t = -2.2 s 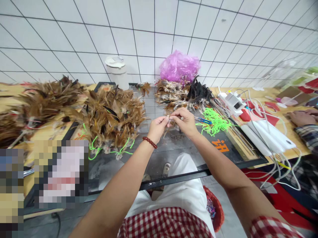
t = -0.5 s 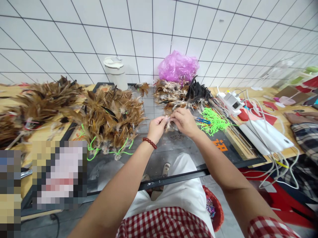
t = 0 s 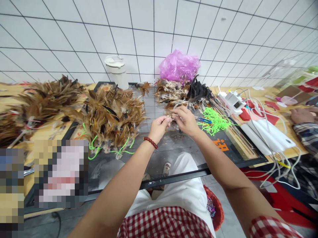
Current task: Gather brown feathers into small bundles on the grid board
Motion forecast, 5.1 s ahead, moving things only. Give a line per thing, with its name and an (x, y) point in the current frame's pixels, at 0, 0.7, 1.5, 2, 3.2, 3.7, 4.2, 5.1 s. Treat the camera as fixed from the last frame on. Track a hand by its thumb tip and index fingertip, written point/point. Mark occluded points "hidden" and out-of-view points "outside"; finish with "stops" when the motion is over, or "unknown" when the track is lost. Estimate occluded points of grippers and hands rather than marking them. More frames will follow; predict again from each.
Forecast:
small bundle of brown feathers: (168, 122) (163, 122) (166, 123) (166, 123) (166, 123) (168, 124) (170, 124) (159, 123)
left hand: (171, 118)/(171, 123) (165, 115)/(166, 118) (169, 118)/(170, 121) (170, 117)/(169, 120) (171, 116)/(170, 121) (173, 118)/(171, 124) (174, 121)/(172, 126) (160, 112)/(161, 118)
right hand: (174, 117)/(169, 113) (174, 129)/(172, 132) (173, 116)/(171, 115) (173, 116)/(173, 115) (172, 119)/(172, 123) (172, 119)/(171, 121) (171, 120)/(167, 115) (176, 117)/(172, 118)

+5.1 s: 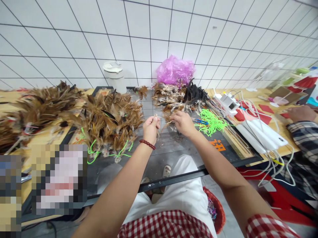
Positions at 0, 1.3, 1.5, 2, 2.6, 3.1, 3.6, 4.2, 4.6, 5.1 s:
small bundle of brown feathers: (157, 125) (163, 123) (162, 123) (163, 122) (166, 124) (164, 123) (167, 123) (166, 123) stops
left hand: (158, 114)/(159, 120) (165, 119)/(165, 122) (163, 118)/(164, 122) (164, 118)/(165, 121) (167, 122)/(167, 128) (165, 122)/(167, 128) (170, 123)/(169, 128) (166, 120)/(166, 125) (162, 117)/(163, 121) (163, 117)/(164, 121)
right hand: (173, 120)/(170, 120) (167, 120)/(167, 121) (175, 111)/(176, 115) (169, 120)/(169, 123) (169, 120)/(168, 122) (167, 118)/(166, 120) (167, 121)/(164, 122) (169, 122)/(166, 120) (173, 129)/(170, 129) (177, 123)/(174, 123)

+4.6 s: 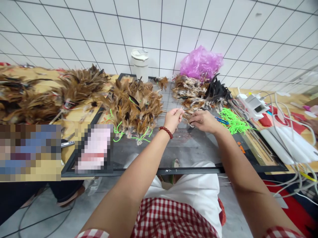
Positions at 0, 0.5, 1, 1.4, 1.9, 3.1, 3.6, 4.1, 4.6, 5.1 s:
small bundle of brown feathers: (182, 114) (184, 115) (184, 114) (181, 113) (181, 119) (187, 117) (188, 120) (186, 118) (183, 116) (181, 114)
left hand: (182, 109)/(183, 113) (183, 109)/(185, 114) (184, 110)/(185, 115) (181, 108)/(183, 113) (184, 108)/(183, 113) (191, 112)/(189, 118) (195, 115)/(190, 120) (192, 112)/(189, 118) (187, 109)/(186, 114) (184, 108)/(184, 113)
right hand: (191, 122)/(187, 122) (196, 117)/(192, 117) (197, 112)/(196, 112) (189, 112)/(190, 115) (188, 117)/(184, 117) (192, 111)/(191, 113) (191, 116)/(187, 112) (193, 111)/(189, 110) (193, 115)/(192, 115) (190, 120)/(188, 121)

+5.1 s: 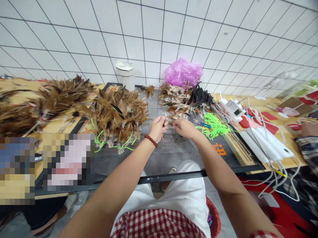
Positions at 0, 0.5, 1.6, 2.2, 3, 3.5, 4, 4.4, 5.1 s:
small bundle of brown feathers: (164, 122) (168, 123) (166, 123) (171, 122) (165, 122) (166, 123) stops
left hand: (166, 116)/(166, 120) (170, 118)/(170, 123) (169, 117)/(168, 122) (174, 122)/(174, 126) (167, 117)/(167, 123) (167, 118)/(170, 122) (168, 120)/(169, 125) stops
right hand: (175, 126)/(173, 128) (175, 119)/(173, 116) (180, 130)/(177, 132) (179, 125)/(177, 125) (177, 128)/(176, 127) (179, 129)/(177, 130) (180, 130)/(177, 131) (180, 133)/(178, 131) (178, 120)/(175, 118)

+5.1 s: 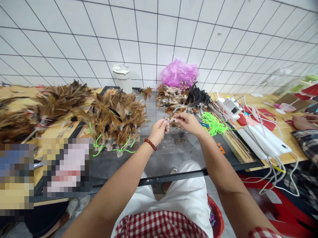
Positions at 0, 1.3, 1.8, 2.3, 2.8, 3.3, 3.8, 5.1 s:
small bundle of brown feathers: (166, 124) (168, 124) (167, 123) (168, 123) (168, 126) (168, 126) (160, 123) (163, 122)
left hand: (168, 121)/(168, 126) (170, 121)/(170, 126) (168, 119)/(168, 124) (169, 121)/(168, 126) (171, 121)/(169, 128) (172, 122)/(169, 128) (162, 115)/(162, 122) (165, 119)/(165, 123)
right hand: (176, 121)/(173, 119) (172, 117)/(173, 120) (171, 119)/(172, 121) (170, 120)/(170, 122) (169, 121)/(168, 118) (171, 119)/(170, 120) (186, 120)/(182, 120) (177, 119)/(176, 119)

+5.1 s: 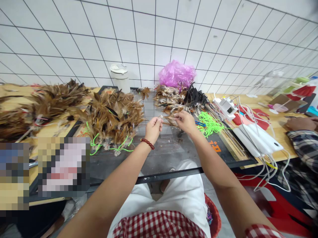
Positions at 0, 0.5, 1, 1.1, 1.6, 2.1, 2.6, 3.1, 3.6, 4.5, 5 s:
small bundle of brown feathers: (160, 121) (163, 122) (161, 121) (161, 121) (162, 121) (165, 122) (165, 122) (165, 121) (156, 118) (165, 127) (164, 126)
left hand: (162, 118)/(163, 123) (164, 120)/(165, 124) (162, 117)/(163, 121) (163, 117)/(163, 121) (162, 117)/(163, 121) (166, 121)/(166, 125) (166, 121)/(167, 124) (165, 120)/(166, 123) (157, 117)/(160, 119) (171, 123)/(169, 128) (169, 121)/(168, 126)
right hand: (175, 118)/(173, 118) (171, 121)/(169, 122) (171, 121)/(169, 121) (168, 120)/(166, 119) (174, 112)/(174, 111) (169, 115)/(168, 117) (171, 115)/(169, 112) (170, 115)/(171, 116) (172, 117)/(172, 119) (168, 120)/(165, 119) (169, 116)/(166, 115)

